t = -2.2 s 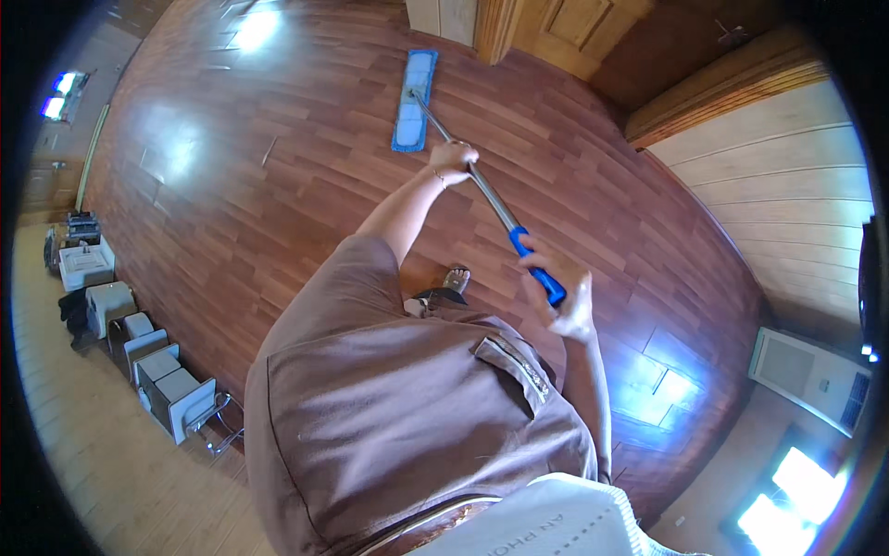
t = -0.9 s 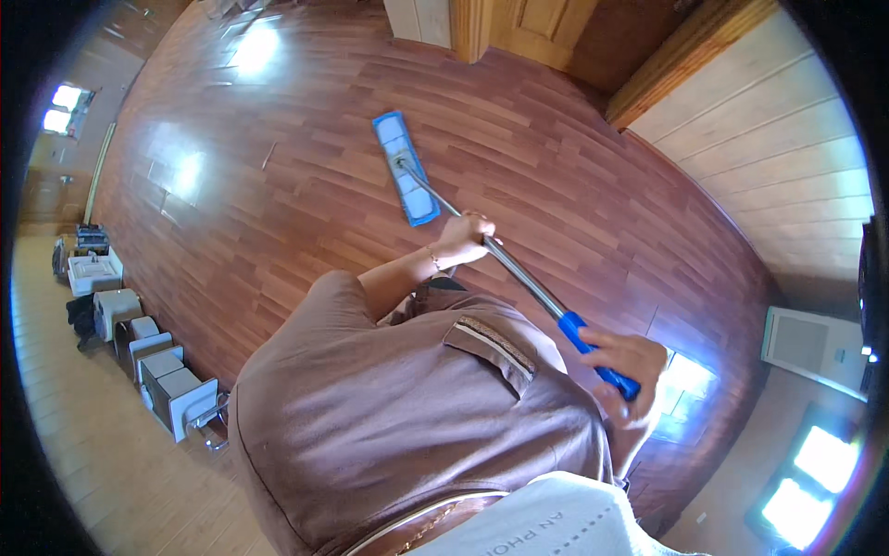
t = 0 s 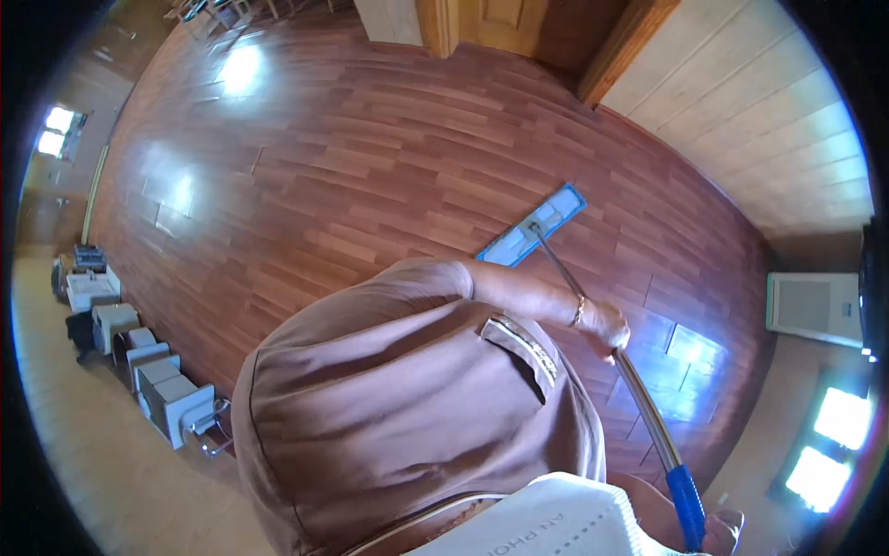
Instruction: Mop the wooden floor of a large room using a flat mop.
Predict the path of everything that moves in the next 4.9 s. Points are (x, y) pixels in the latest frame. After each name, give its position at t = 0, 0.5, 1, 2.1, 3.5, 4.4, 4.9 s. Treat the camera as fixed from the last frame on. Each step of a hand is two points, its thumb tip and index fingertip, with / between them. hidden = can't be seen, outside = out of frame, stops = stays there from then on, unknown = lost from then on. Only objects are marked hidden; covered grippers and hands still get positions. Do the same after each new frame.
flat mop with blue head and grip: (618, 356) (550, 307) (417, 251) (333, 297) (341, 328) (367, 313) (487, 239)
left hand: (604, 360)/(604, 347) (543, 305)/(539, 301) (431, 238)/(429, 233) (347, 283)/(343, 283) (283, 455)/(228, 387) (307, 463)/(252, 472) (385, 355)/(326, 333)
right hand: (695, 535)/(702, 521) (693, 495)/(690, 456) (477, 395)/(483, 354) (409, 327)/(397, 321) (352, 363)/(343, 335) (384, 291)/(384, 284) (469, 235)/(471, 228)

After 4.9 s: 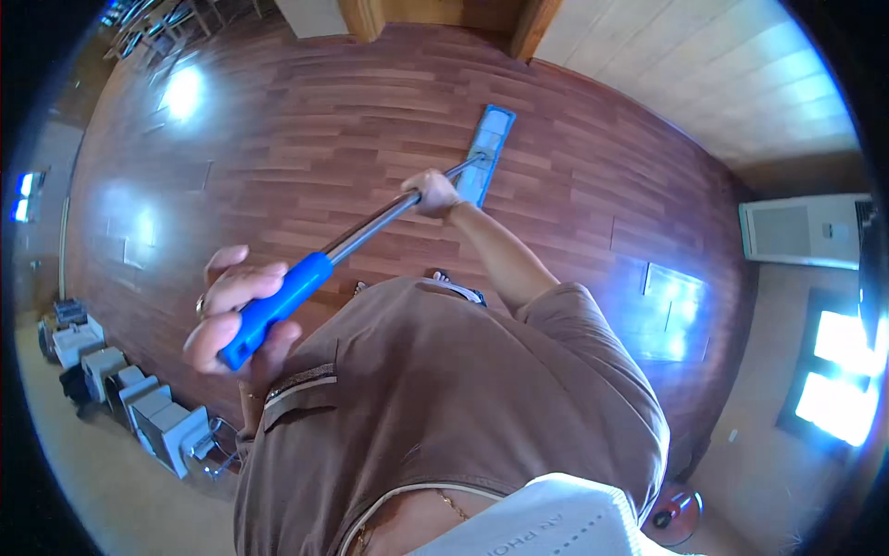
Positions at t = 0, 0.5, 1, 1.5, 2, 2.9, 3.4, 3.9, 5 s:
flat mop with blue head and grip: (410, 200) (543, 214) (562, 275) (504, 316) (403, 345) (325, 396) (482, 389) (556, 400) (482, 442)
left hand: (292, 329)/(224, 315) (488, 285)/(488, 248) (508, 322)/(518, 287) (411, 407)/(398, 374) (316, 480)/(283, 478) outside (379, 524)/(357, 518) (490, 479)/(498, 472) outside
right hand: (408, 205)/(408, 198) (522, 206)/(538, 212) (556, 272)/(561, 270) (507, 295)/(516, 297) (419, 304)/(435, 303) (334, 361)/(335, 357) (467, 347)/(472, 341) (542, 364)/(547, 364) (467, 383)/(486, 389)

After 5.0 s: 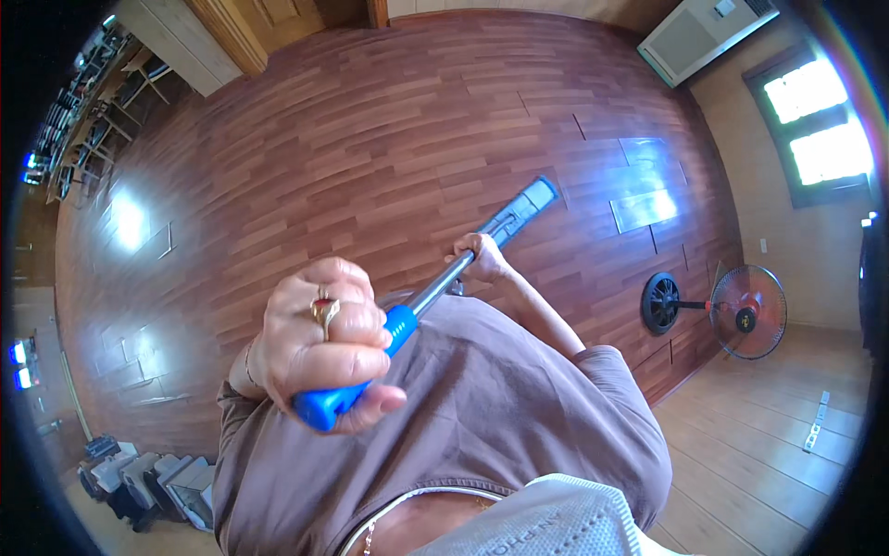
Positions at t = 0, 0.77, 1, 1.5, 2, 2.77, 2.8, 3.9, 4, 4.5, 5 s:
flat mop with blue head and grip: (463, 261) (552, 224) (560, 246) (528, 247) (416, 237) (361, 375) (359, 380) (428, 260) (453, 245) (510, 232) (390, 222)
left hand: (403, 403)/(381, 363) (549, 254)/(532, 238) (558, 265)/(543, 248) (532, 250)/(522, 240) (435, 223)/(422, 226) (365, 352)/(364, 356) (365, 357)/(364, 361) (441, 245)/(430, 246) (463, 235)/(452, 233) (511, 233)/(505, 226) (403, 210)/(399, 210)
right hand: (448, 264)/(469, 262) (710, 311)/(714, 300) (725, 298)/(731, 287) (683, 313)/(692, 294) (585, 282)/(582, 242) (433, 308)/(408, 309) (426, 319)/(402, 319) (628, 308)/(605, 254) (648, 317)/(642, 274) (672, 319)/(670, 302) (496, 297)/(501, 284)

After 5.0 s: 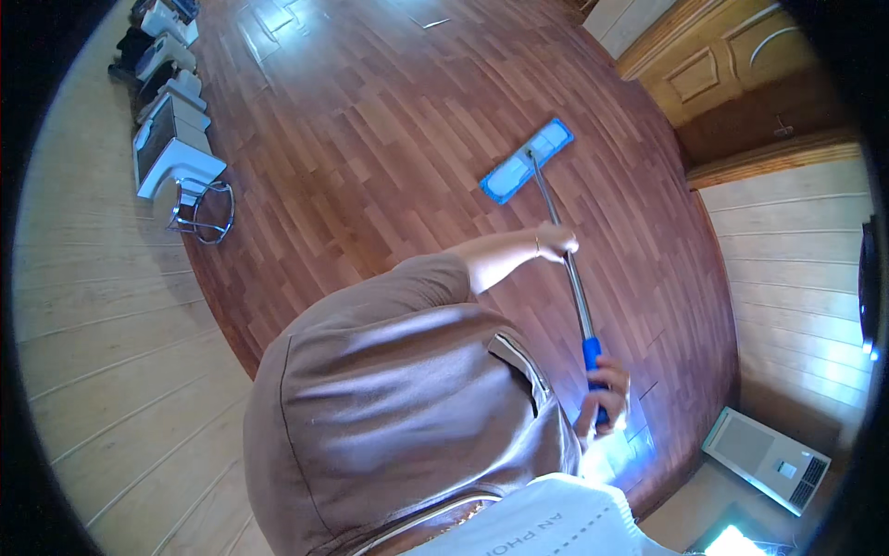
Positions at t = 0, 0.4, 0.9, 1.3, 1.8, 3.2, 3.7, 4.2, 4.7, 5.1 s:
flat mop with blue head and grip: (571, 263) (499, 207) (390, 201) (349, 250) (391, 306) (518, 427) (379, 371) (312, 360) (318, 393) (318, 414)
left hand: (560, 257)/(559, 254) (494, 204)/(495, 199) (393, 199)/(391, 196) (349, 243)/(351, 239) (386, 286)/(382, 284) (523, 406)/(519, 396) (410, 337)/(402, 334) (333, 326)/(331, 323) (332, 355)/(329, 355) (330, 364)/(327, 372)
right hand: (586, 398)/(593, 396) (554, 319)/(558, 312) (473, 286)/(462, 276) (448, 312)/(438, 311) (511, 391)/(503, 389) outside outside/(499, 514) (395, 454)/(395, 442) (398, 463)/(392, 444) (408, 497)/(409, 484)

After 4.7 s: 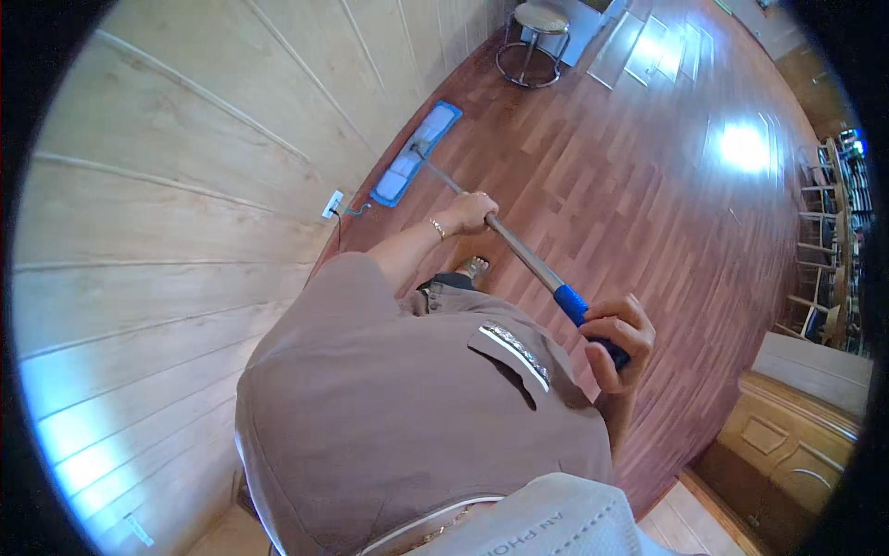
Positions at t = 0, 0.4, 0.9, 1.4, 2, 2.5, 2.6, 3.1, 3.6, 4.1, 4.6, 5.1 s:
flat mop with blue head and grip: (496, 225) (480, 232) (518, 206) (573, 240) (565, 227) (528, 212) (539, 203) (567, 206) (565, 335) (474, 402) (413, 400) (394, 382)
left hand: (487, 224)/(484, 221) (484, 225)/(469, 223) (522, 203)/(510, 200) (577, 247)/(569, 238) (541, 211)/(575, 188) (492, 207)/(479, 163) (497, 181)/(481, 137) (473, 86)/(487, 55) (544, 204)/(588, 204) (487, 327)/(522, 337) (504, 393)/(516, 405) (490, 424)/(495, 430)
right hand: (586, 346)/(586, 330) (557, 375)/(564, 367) (555, 316)/(563, 321) (535, 351)/(552, 342) (528, 237)/(547, 218) (520, 223)/(528, 223) (526, 221)/(533, 220) (536, 218)/(540, 216) (550, 310)/(542, 323) (480, 377)/(466, 384) (422, 372)/(409, 370) (403, 352)/(389, 346)

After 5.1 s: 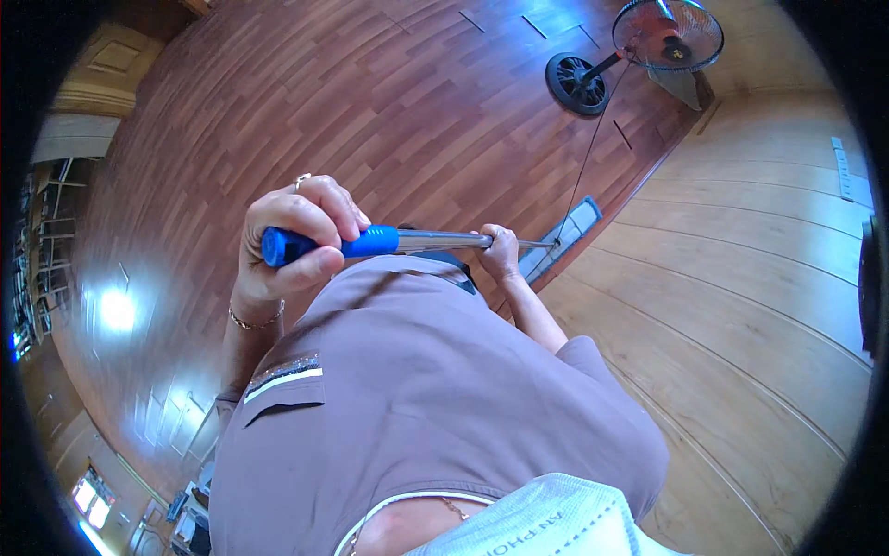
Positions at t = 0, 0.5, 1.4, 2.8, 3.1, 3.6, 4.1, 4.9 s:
flat mop with blue head and grip: (478, 240) (459, 237) (306, 352) (323, 207) (393, 153) (450, 164) (364, 227) (377, 207)
left hand: (340, 265)/(336, 250) (326, 363)/(310, 348) outside (352, 350)/(332, 353) (380, 288)/(364, 279) (402, 282)/(386, 269) (365, 426)/(333, 419) (406, 181)/(400, 180)
right hand: (471, 233)/(484, 241) (452, 227)/(466, 233) (323, 323)/(335, 304) (340, 191)/(338, 186) (406, 146)/(403, 141) (456, 154)/(459, 153) (381, 216)/(381, 203) (645, 410)/(682, 192)

